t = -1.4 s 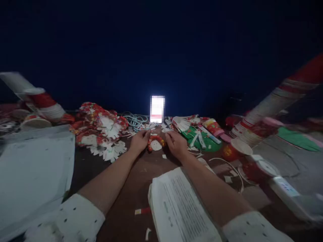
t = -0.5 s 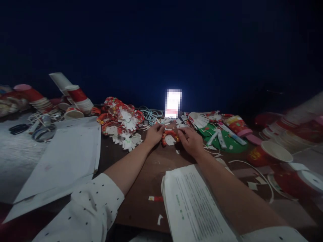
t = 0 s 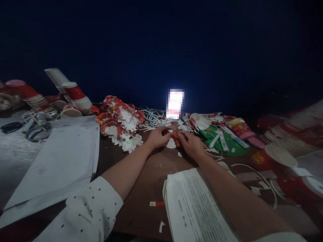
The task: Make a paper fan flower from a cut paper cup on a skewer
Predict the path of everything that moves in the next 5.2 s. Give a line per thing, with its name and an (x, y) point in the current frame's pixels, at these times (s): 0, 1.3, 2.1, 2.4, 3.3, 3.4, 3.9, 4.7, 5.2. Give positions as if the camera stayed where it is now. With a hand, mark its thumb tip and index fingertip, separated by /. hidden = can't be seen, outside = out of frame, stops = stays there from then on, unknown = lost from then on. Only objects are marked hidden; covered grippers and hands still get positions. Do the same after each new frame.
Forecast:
curled red paper cup flower: (172, 141) (170, 143) (170, 145) (170, 145) (170, 145) (170, 145) (169, 145) (202, 122) (197, 125)
red paper cup cut into strips: (200, 122) (200, 122) (200, 121) (198, 114) (176, 121) (169, 120) (164, 119) (172, 132) (172, 135)
left hand: (171, 134)/(171, 129) (169, 126)/(169, 131) (169, 127)/(169, 132) (166, 125)/(168, 128) (164, 122)/(165, 122) (160, 119)/(161, 117) (155, 116)/(159, 112) (166, 126)/(169, 125) (164, 117)/(172, 122)
right hand: (179, 134)/(178, 134) (188, 135)/(186, 132) (192, 130)/(193, 123) (200, 124)/(197, 116) (195, 127)/(194, 121) (192, 127)/(191, 123) (173, 143)/(175, 133) (188, 121)/(184, 122) (181, 133)/(177, 130)

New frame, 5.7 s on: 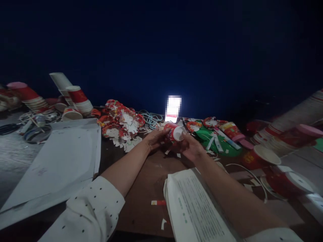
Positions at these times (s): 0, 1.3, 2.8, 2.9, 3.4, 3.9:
red paper cup cut into strips: (174, 133) (179, 135) (209, 115) (218, 112) (174, 138) (170, 141)
left hand: (172, 129)/(171, 130) (167, 124)/(168, 128) (153, 120)/(156, 121) (154, 120)/(158, 122) (171, 130)/(167, 133) (169, 139)/(164, 139)
right hand: (181, 132)/(178, 131) (179, 131)/(181, 132) (208, 113)/(208, 115) (218, 108)/(216, 109) (173, 137)/(175, 136) unknown

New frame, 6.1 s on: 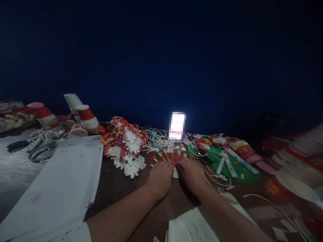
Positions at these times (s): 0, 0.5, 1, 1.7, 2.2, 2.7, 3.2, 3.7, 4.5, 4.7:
right hand: (180, 165)/(178, 167) (182, 165)/(178, 164) (182, 166)/(178, 164) (183, 165)/(180, 164) (182, 166)/(180, 165) (183, 166)/(181, 165) (182, 166)/(180, 165) (182, 166)/(179, 165) (183, 159)/(181, 157) (189, 154)/(187, 151)

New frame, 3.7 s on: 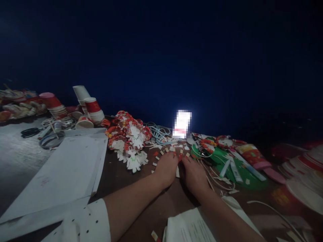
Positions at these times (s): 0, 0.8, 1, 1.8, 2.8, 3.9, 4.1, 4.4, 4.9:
red paper cup cut into strips: (179, 168) (178, 165) (179, 165) (177, 168) (178, 166) (178, 167) (178, 166) (178, 168) (178, 161)
left hand: (174, 162)/(176, 162) (172, 154)/(174, 153) (168, 153)/(173, 149) (175, 163)/(177, 163) (175, 163)/(176, 162) (170, 173)/(173, 176) (169, 173)/(172, 177) (169, 171)/(172, 175) (178, 158)/(180, 157)
right hand: (185, 165)/(181, 164) (186, 158)/(184, 156) (193, 154)/(191, 150) (183, 165)/(180, 166) (181, 167)/(181, 164) (177, 176)/(176, 175) unknown

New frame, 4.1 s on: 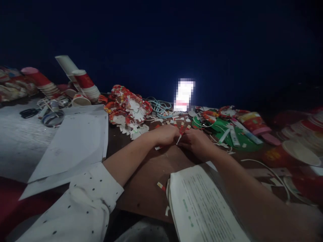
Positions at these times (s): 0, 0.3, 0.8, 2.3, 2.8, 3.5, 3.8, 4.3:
red paper cup cut into strips: (179, 136) (180, 137) (179, 130) (184, 118) (180, 120) (177, 119) (179, 119) (187, 125)
wooden skewer: hidden hidden hidden (209, 148) (208, 147) (201, 139) (196, 140) (201, 136)
left hand: (171, 141)/(173, 145) (171, 140)/(173, 144) (180, 126)/(181, 126) (180, 127)/(179, 123) (179, 126)/(177, 123) (169, 124)/(169, 120) (171, 123)/(171, 120) (185, 131)/(183, 133)

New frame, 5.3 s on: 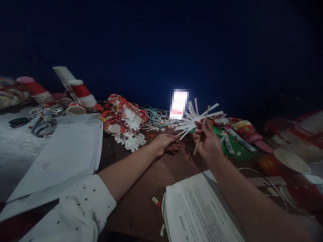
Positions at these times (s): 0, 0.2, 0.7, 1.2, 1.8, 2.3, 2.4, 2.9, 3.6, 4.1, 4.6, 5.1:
red paper cup cut into strips: (197, 121) (195, 120) (182, 128) (182, 129) (184, 129) (184, 129) (184, 128) (184, 128) (194, 126) (189, 123) (198, 121) (164, 122)
wooden skewer: (201, 130) (201, 130) (186, 151) (183, 151) (190, 157) (175, 159) (174, 159) (176, 154) (182, 161) stops
left hand: (180, 135)/(180, 139) (180, 135)/(181, 139) (170, 135)/(173, 134) (173, 133)/(173, 134) (174, 137)/(174, 136) (174, 125)/(170, 132) (173, 124)/(171, 131) (172, 125)/(168, 128) (172, 117)/(171, 123) (175, 118)/(177, 123) (202, 150)/(198, 129) (169, 118)/(167, 121)
right hand: (200, 121)/(203, 117) (199, 122)/(202, 116) (180, 140)/(180, 137) (175, 140)/(174, 137) (177, 147)/(176, 143) (174, 157)/(170, 154) (172, 157)/(168, 154) (172, 151)/(170, 150) (201, 122)/(198, 123) (197, 123)/(199, 124) (201, 122)/(202, 122) (196, 129)/(193, 128)

